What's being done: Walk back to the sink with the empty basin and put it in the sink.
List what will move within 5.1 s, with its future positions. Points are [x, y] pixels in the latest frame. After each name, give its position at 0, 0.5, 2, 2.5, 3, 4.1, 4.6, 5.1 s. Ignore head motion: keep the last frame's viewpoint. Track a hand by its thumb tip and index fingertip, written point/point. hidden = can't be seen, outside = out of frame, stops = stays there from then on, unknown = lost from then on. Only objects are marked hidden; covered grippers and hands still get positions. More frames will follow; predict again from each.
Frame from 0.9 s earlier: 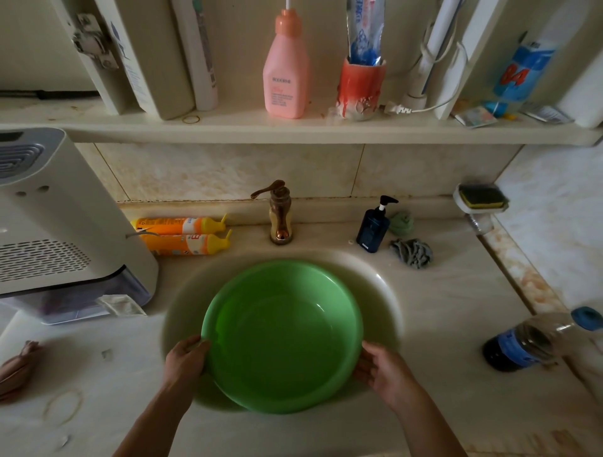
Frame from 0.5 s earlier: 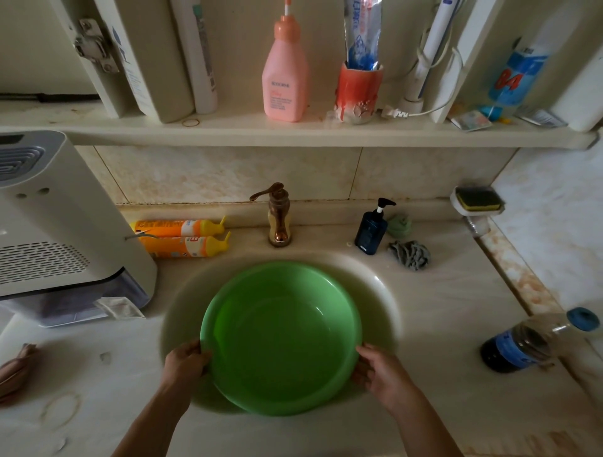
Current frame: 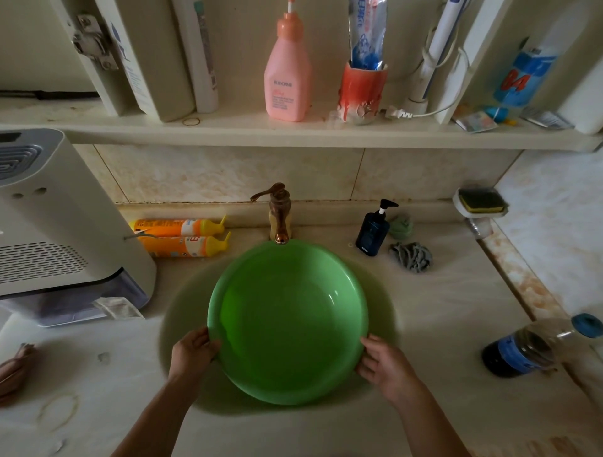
green plastic basin: [287, 322] [291, 319] [281, 332] [283, 333] [283, 337] [281, 331] stops
left hand: [219, 347]/[210, 331] [224, 347]/[222, 327] [204, 328]/[198, 320] [209, 330]/[204, 321] [208, 333]/[205, 322] [206, 331]/[200, 320] [205, 331]/[197, 322] [197, 330]/[192, 323]
right hand: [357, 341]/[354, 334] [357, 327]/[361, 323] [347, 323]/[353, 309] [350, 322]/[356, 311] [348, 325]/[354, 316] [351, 321]/[356, 313] [351, 325]/[355, 317] [356, 325]/[360, 319]

